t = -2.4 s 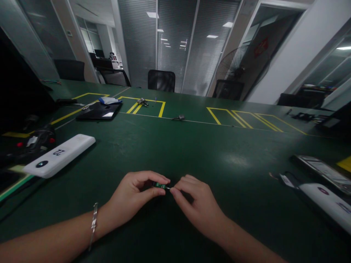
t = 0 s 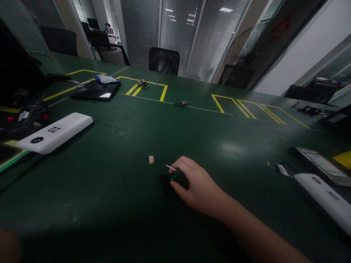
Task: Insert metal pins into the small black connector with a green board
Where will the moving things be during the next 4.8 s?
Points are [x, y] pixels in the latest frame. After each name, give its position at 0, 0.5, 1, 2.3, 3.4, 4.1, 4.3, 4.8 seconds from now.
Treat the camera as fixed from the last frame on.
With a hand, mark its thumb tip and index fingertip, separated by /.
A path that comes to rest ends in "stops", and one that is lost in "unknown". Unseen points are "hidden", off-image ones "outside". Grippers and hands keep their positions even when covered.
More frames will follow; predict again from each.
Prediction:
small green circuit board: [173, 178] [172, 178] hidden [170, 171] [170, 170] [168, 170] [168, 168] [165, 162]
small black connector housing: [165, 183] [165, 183] hidden [166, 171] [167, 170] [167, 172] [167, 171] [166, 164]
thin metal-tipped tool with dark green handle: [172, 168] [171, 167] [171, 168] [179, 178] [179, 174] [177, 175] [177, 174] [181, 166]
right hand: [174, 184]/[170, 174] [173, 186]/[168, 170] [176, 184]/[168, 170] [174, 182]/[172, 164] [173, 177]/[174, 162] [170, 179]/[170, 166] [171, 179]/[170, 165] [176, 171]/[177, 160]

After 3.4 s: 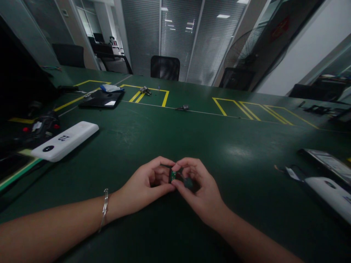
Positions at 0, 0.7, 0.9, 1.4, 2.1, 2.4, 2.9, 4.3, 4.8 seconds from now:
small green circuit board: [173, 175] [171, 176] [171, 174] [168, 168] [168, 173] [170, 173] [164, 166] [165, 171] [166, 173]
small black connector housing: [171, 175] [171, 177] [171, 176] [170, 170] [170, 173] [172, 173] [166, 167] [166, 172] [166, 174]
thin metal-tipped tool with dark green handle: [183, 179] [180, 180] [181, 180] [184, 171] [183, 173] [184, 170] [178, 166] [174, 173] [173, 174]
left hand: [176, 187]/[178, 169] [176, 181]/[176, 171] [175, 180]/[175, 170] [172, 173]/[174, 162] [170, 181]/[175, 167] [171, 178]/[178, 167] [165, 173]/[173, 162] [169, 178]/[173, 169] [170, 180]/[174, 171]
right hand: [177, 182]/[177, 167] [174, 185]/[173, 171] [174, 185]/[174, 171] [179, 176]/[180, 166] [179, 176]/[177, 170] [178, 176]/[177, 172] [182, 170]/[178, 177] [178, 176]/[171, 180] [176, 177]/[171, 184]

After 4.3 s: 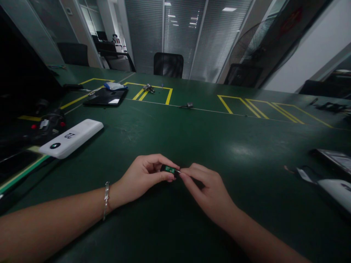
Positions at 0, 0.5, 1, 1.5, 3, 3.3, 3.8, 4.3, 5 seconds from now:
small green circuit board: [171, 170] [171, 172] [168, 165] [172, 167] [170, 166] [170, 167] [170, 168] [170, 167] [166, 162]
small black connector housing: [171, 171] [171, 172] [169, 165] [174, 163] [170, 167] [170, 168] [170, 169] [171, 167] [166, 161]
left hand: [174, 177]/[178, 168] [175, 179]/[179, 170] [172, 172]/[177, 165] [171, 171]/[176, 161] [172, 171]/[180, 163] [172, 172]/[180, 166] [174, 174]/[181, 167] [173, 172]/[181, 165] [171, 167]/[171, 158]

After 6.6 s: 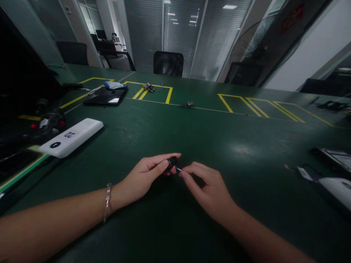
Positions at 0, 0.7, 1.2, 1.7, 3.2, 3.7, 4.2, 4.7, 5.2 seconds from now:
small black connector housing: [171, 163] [175, 168] [173, 167] [170, 168] [172, 170] [170, 168] [177, 168] [169, 166] [170, 166]
left hand: [171, 163]/[181, 155] [173, 168]/[182, 162] [171, 164]/[182, 163] [174, 172]/[181, 165] [174, 176]/[182, 168] [173, 173]/[180, 165] [174, 172]/[182, 155] [174, 173]/[172, 164] [171, 172]/[176, 163]

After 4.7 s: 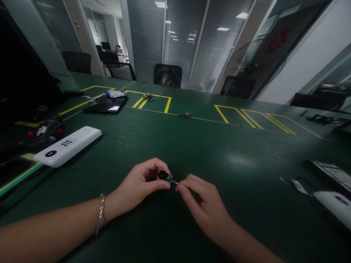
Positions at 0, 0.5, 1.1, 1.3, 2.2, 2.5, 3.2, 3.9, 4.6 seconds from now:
small green circuit board: [168, 178] [168, 178] [167, 180] [167, 180] hidden hidden [179, 193] [174, 194] [181, 182]
small black connector housing: [167, 178] [167, 178] [167, 181] [167, 181] hidden hidden [170, 198] [165, 188] [173, 185]
thin metal-tipped tool with dark green handle: [176, 183] [176, 182] [175, 184] [175, 185] [179, 178] [179, 179] [181, 180] [178, 184] [190, 190]
left hand: [171, 186]/[170, 176] [168, 184]/[173, 175] [170, 187]/[175, 179] [170, 186]/[175, 179] [174, 206]/[177, 204] [174, 205]/[180, 205] [179, 222]/[175, 195] [166, 198]/[174, 184] [174, 197]/[182, 176]
right hand: [180, 187]/[176, 196] [180, 186]/[176, 196] [179, 188]/[176, 198] [179, 188]/[176, 198] [183, 183]/[180, 192] [183, 184]/[179, 193] [187, 193]/[176, 183] [181, 197]/[173, 178] [185, 191]/[185, 165]

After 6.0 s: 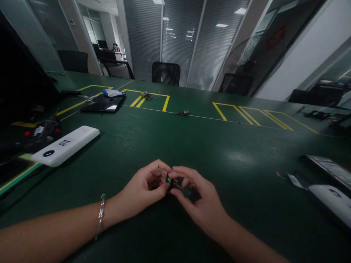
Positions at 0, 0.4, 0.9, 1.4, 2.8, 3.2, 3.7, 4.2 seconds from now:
thin metal-tipped tool with dark green handle: [181, 188] [184, 186] [177, 172] [177, 174] [174, 179] [174, 179] [175, 180] [178, 174]
left hand: [172, 187]/[174, 177] [168, 190]/[172, 179] [169, 189]/[172, 180] [167, 178]/[175, 171] [169, 183]/[177, 176] [169, 185]/[178, 176] [170, 186]/[178, 178] [169, 180]/[176, 171]
right hand: [176, 192]/[172, 172] [180, 187]/[176, 170] [181, 179]/[174, 178] [179, 178]/[175, 186] [178, 182]/[176, 193] [178, 182]/[176, 192] [177, 182]/[175, 193] [181, 178]/[177, 188]

